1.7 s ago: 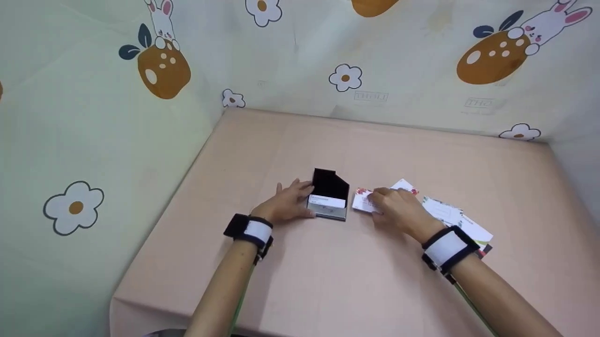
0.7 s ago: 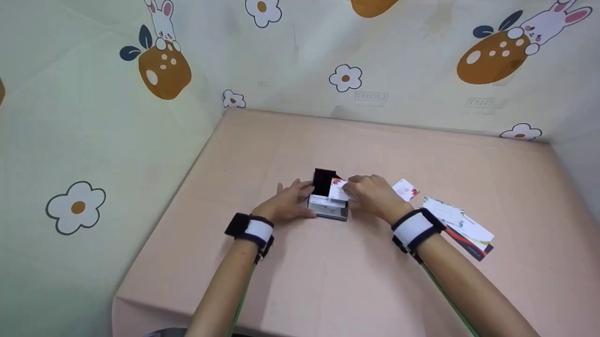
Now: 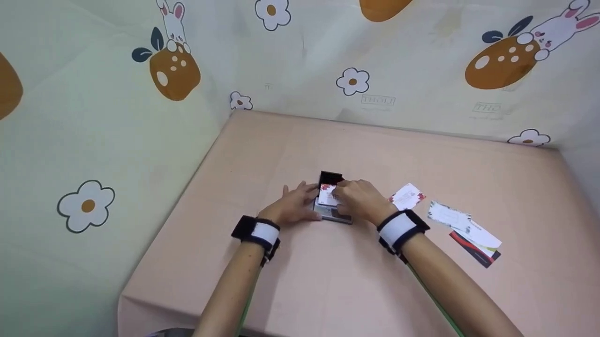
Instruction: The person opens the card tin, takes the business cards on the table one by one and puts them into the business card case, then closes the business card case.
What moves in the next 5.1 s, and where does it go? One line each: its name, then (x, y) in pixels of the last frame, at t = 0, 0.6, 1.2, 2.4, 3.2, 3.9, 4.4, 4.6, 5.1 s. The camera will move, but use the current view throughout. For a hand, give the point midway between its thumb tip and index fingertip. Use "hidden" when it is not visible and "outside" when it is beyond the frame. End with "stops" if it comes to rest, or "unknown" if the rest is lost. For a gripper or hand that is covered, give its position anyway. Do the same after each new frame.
right hand: (332, 204) (330, 203) (332, 204) (329, 215) (341, 203) (383, 195) (402, 198) (405, 199) (395, 209)

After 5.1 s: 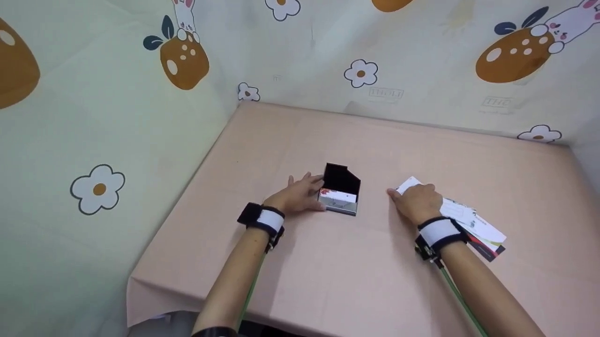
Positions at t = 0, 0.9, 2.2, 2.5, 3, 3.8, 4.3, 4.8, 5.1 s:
white business card with red flowers: (409, 187) (408, 188) (399, 185) (395, 184) (392, 185) (395, 184) (394, 178) (389, 176) (383, 175)
right hand: (400, 202) (403, 198) (404, 196) (400, 195) (397, 195) (398, 199) (399, 192) (392, 188) (386, 188)

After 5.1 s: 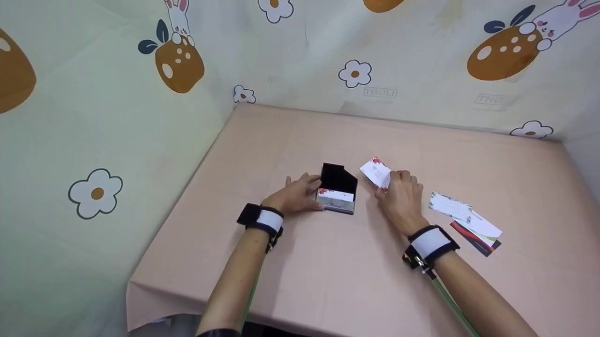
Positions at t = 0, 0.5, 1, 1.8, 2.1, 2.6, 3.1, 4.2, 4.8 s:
white business card with red flowers: (378, 173) (364, 173) (346, 178) (337, 186) (336, 186) (336, 186) (335, 188) (333, 196) (336, 195)
right hand: (382, 186) (368, 185) (352, 188) (342, 193) (341, 193) (341, 194) (341, 195) (341, 207) (357, 202)

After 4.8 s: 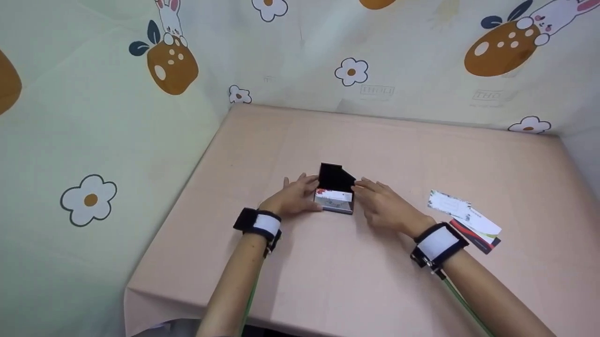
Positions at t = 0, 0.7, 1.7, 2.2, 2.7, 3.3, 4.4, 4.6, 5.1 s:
right hand: (356, 203) (371, 203) (409, 208) (427, 207) (439, 208) (449, 209) (444, 216) stops

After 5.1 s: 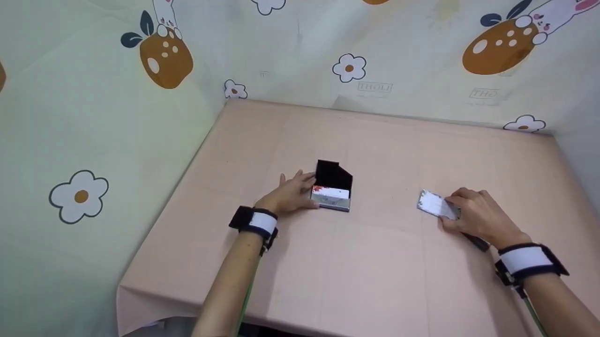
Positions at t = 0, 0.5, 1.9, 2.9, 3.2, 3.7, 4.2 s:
white business card with green leaf border: (439, 205) (425, 199) (365, 188) (341, 186) (335, 184) stops
right hand: (440, 214) (428, 207) (369, 193) (344, 192) (339, 189) (333, 190) (331, 191)

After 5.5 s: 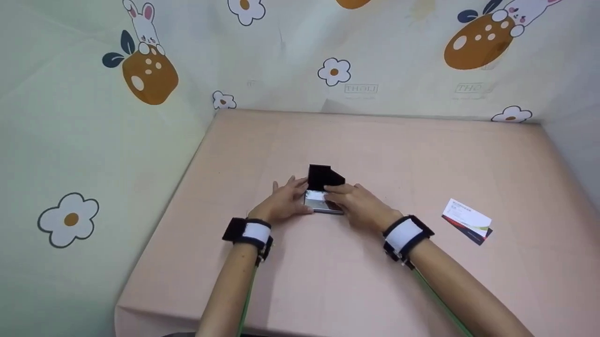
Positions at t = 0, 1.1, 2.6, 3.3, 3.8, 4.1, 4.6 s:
right hand: (329, 204) (398, 185) (455, 214) (459, 217) (460, 219) (459, 220) (455, 217)

